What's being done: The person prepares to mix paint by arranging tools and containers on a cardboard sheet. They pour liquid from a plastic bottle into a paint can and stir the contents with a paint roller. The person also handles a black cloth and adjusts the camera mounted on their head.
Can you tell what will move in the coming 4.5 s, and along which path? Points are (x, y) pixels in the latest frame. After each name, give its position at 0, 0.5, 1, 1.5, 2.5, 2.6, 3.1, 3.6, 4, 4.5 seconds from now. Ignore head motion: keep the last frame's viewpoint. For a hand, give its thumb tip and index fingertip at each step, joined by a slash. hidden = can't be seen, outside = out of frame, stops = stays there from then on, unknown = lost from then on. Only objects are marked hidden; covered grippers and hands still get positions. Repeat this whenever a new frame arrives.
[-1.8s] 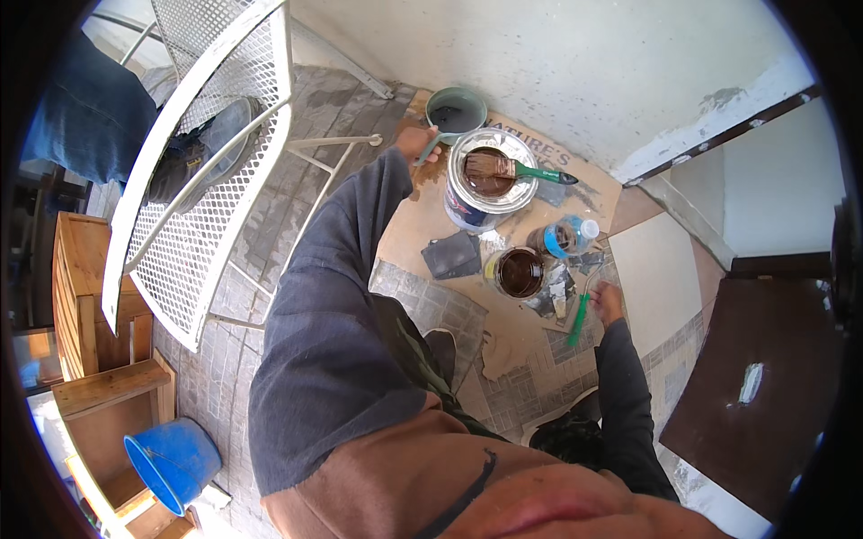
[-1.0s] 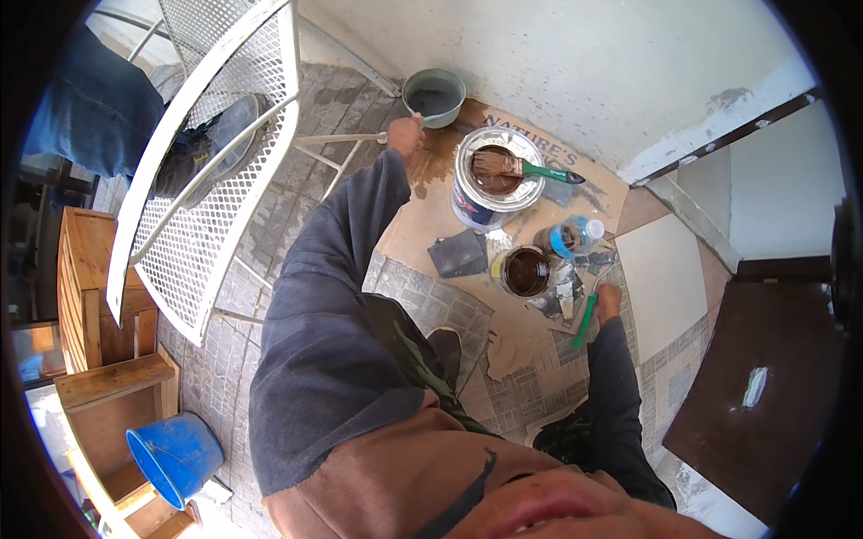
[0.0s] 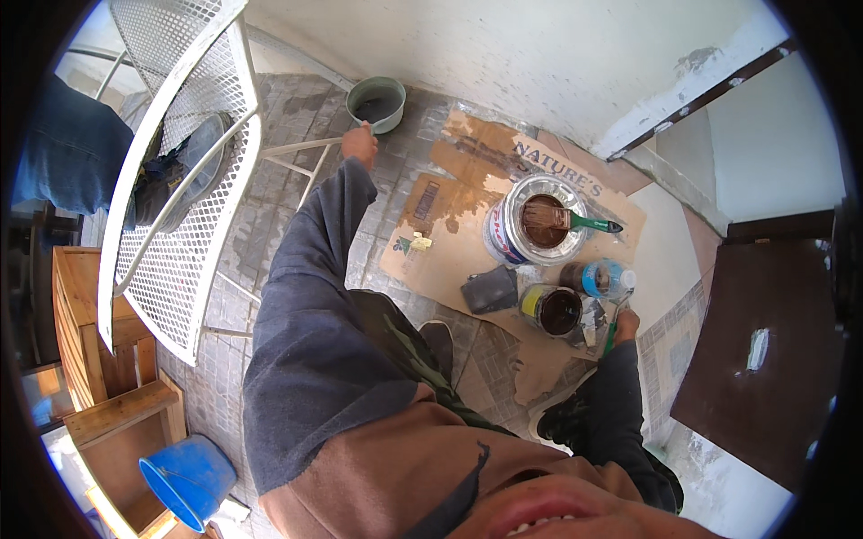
small cup of brown paint: (543, 221) (540, 225) (529, 218) (551, 227) (551, 227) (551, 227) (551, 227) (551, 227) (553, 232) (553, 239)
green-handled paintbrush: (572, 220) (569, 225) (558, 217) (571, 224) (571, 224) (571, 224) (573, 224) (558, 248) (559, 254) (557, 257)
left hand: (365, 120)/(376, 136) (358, 118)/(366, 130) (394, 131)/(375, 117) (526, 182)/(532, 161) (498, 238)/(497, 219) (497, 239)/(497, 220) (511, 198)/(517, 189) (548, 181)/(552, 177) (560, 187)/(554, 195) (556, 199)/(548, 199)
right hand: (617, 310)/(614, 313) (612, 313)/(608, 316) (607, 310)/(605, 314) (651, 270)/(650, 262) (601, 223)/(592, 208) (601, 219)/(591, 202) (602, 234)/(597, 224) (575, 286)/(575, 273) (573, 293)/(575, 277) (574, 297)/(577, 278)

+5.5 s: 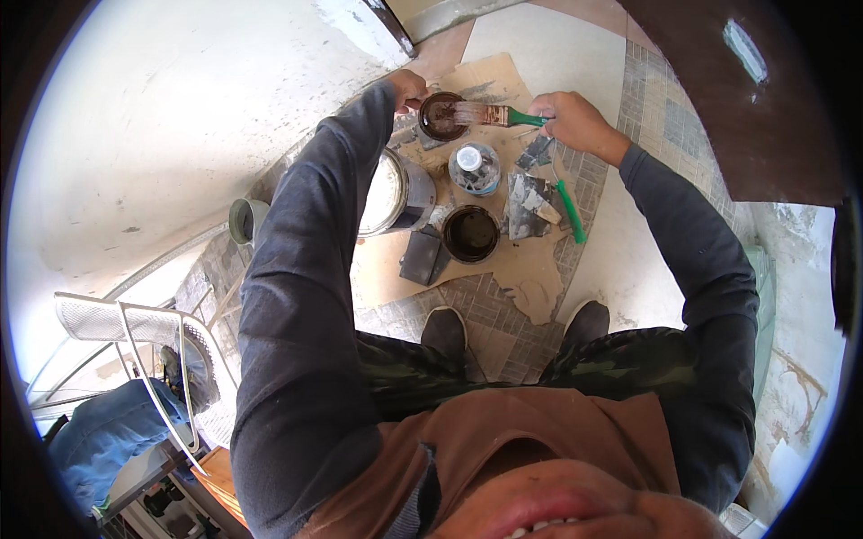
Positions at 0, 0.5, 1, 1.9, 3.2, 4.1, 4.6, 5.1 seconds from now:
small cup of brown paint: (442, 116) (446, 134) stops
green-handled paintbrush: (507, 116) (487, 127) (502, 152) hidden hidden hidden hidden hidden
left hand: (434, 89)/(428, 96) (435, 84)/(428, 93) (280, 63)/(334, 94) (364, 293)/(348, 264) (337, 276)/(299, 267) (193, 179)/(188, 158) (196, 171)/(196, 158) (195, 176)/(188, 165)
right hand: (542, 129)/(532, 115) (521, 133)/(509, 124) (508, 127)/(501, 115) (549, 182)/(531, 160) (349, 336)/(299, 352) unknown

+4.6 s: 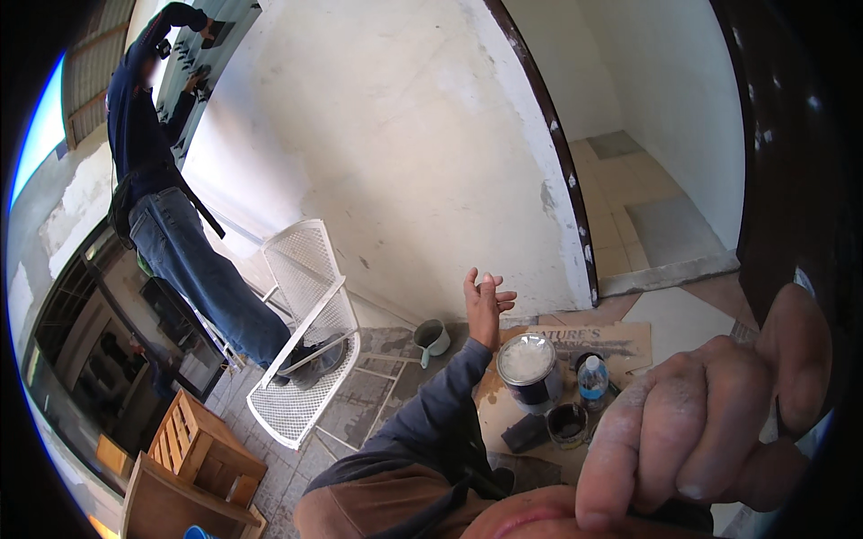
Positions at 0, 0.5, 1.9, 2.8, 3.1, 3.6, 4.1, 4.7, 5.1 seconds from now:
large blue and white paint can: (529, 369) (529, 369) (529, 369) (524, 368) (524, 367) (508, 339) (556, 301) hidden hidden
left hand: (486, 274)/(475, 270) (482, 276)/(470, 269) (458, 269)/(466, 275) (497, 348)/(504, 357) (502, 353)/(510, 374) (476, 327)/(491, 348) (515, 267)/(530, 291) unknown
right hand: (776, 442)/(786, 340) (763, 435)/(790, 320) (687, 223)/(688, 204) (541, 359)/(566, 359) (543, 357)/(558, 365) (518, 331)/(533, 339) (583, 294)/(585, 321) unknown

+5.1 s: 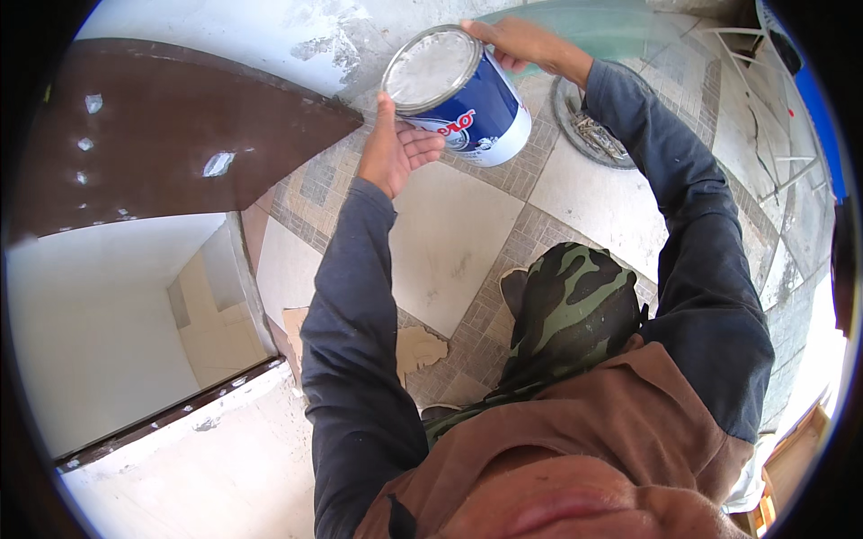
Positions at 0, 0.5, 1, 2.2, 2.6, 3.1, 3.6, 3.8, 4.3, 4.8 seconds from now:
large blue and white paint can: (457, 97) (508, 86) (476, 106) stops
left hand: (377, 93)/(423, 119) (462, 97)/(483, 100) (384, 255)/(387, 236) (379, 468)/(385, 467) (287, 483)/(284, 483) (302, 410)/(301, 407) (313, 421)/(314, 417) (313, 421)/(314, 418) (309, 427)/(309, 422) (295, 443)/(288, 439)
right hand: (462, 24)/(485, 54) (534, 38)/(531, 48) (522, 11)/(526, 3) (351, 384)/(346, 377) (345, 374)/(334, 370) (355, 365)/(342, 352) (362, 370)/(343, 357) (362, 364)/(343, 353) (355, 364)/(339, 355) (350, 356)/(333, 346)

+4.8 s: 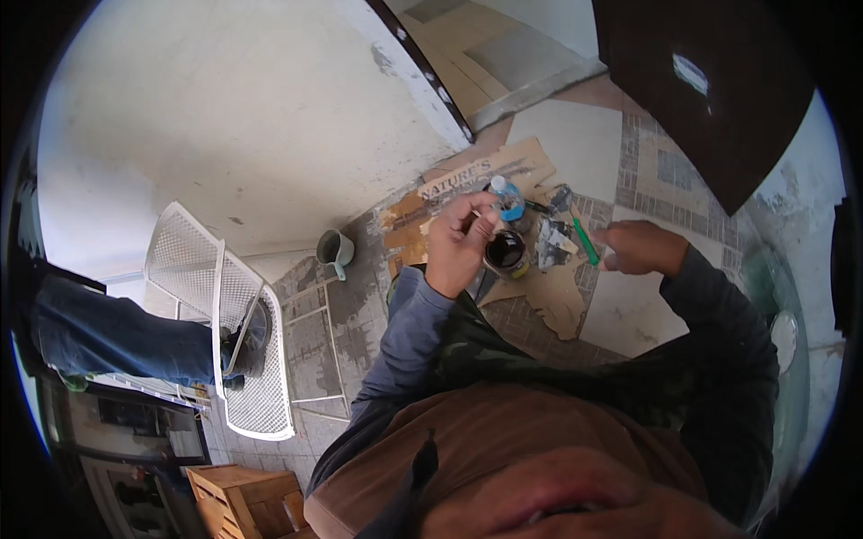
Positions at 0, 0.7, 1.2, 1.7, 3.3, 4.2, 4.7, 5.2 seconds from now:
printed cardboard sheet: (488, 237) (488, 237) (488, 237) (488, 237) (488, 237) (488, 237) (475, 241) (468, 249)
left hand: (493, 216)/(493, 204) (394, 264)/(398, 261) (460, 293)/(452, 287) (487, 230)/(478, 220) (425, 327)/(426, 330) (416, 388)/(419, 388) (429, 346)/(432, 344) (438, 317)/(442, 314)
right hand: (606, 269)/(600, 242) (613, 257)/(616, 240) (615, 262)/(616, 241) (610, 269)/(612, 249) (602, 250)/(606, 251) (589, 235)/(594, 243) (590, 240)/(596, 247) (603, 227)/(609, 233)

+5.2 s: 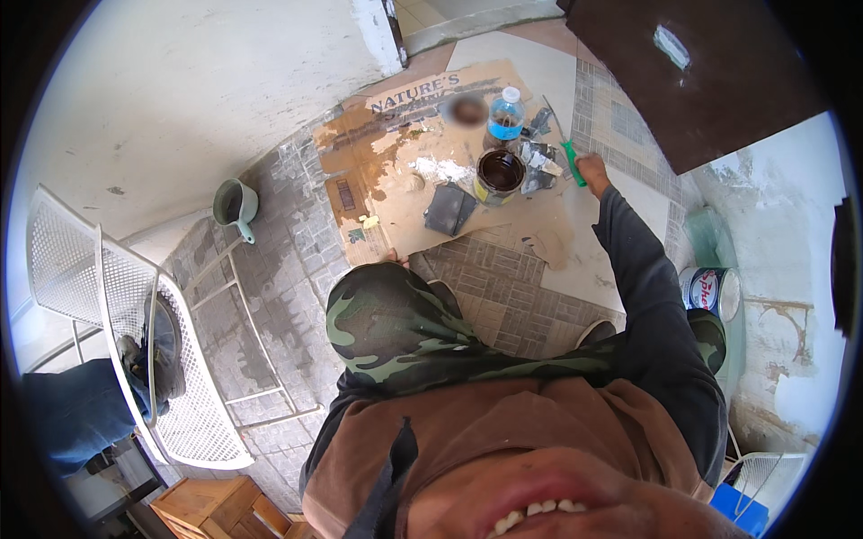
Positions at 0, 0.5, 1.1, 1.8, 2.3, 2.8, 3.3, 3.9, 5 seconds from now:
green-handled paintbrush: (526, 131) hidden hidden (498, 98) (502, 101) (506, 104) stops
green-handled paint roller frame: (573, 162) (572, 167) (578, 154) (579, 143) (577, 150) (565, 144) (627, 156) (598, 210) (546, 252)
left hand: (394, 257)/(396, 253) (399, 242)/(400, 238) (414, 245)/(418, 241) (419, 240)/(425, 238) (410, 260)/(417, 273) (349, 180)/(349, 178) (478, 339)/(495, 300) (428, 157)/(427, 143) (429, 211)/(419, 207)
right hand: (576, 156)/(579, 163) (578, 167)/(583, 158) (584, 154)/(593, 143) (592, 156)/(597, 140) (586, 166)/(590, 152) (569, 152)/(571, 152) (623, 182)/(627, 177) (585, 229)/(591, 229) (540, 153)/(551, 134)

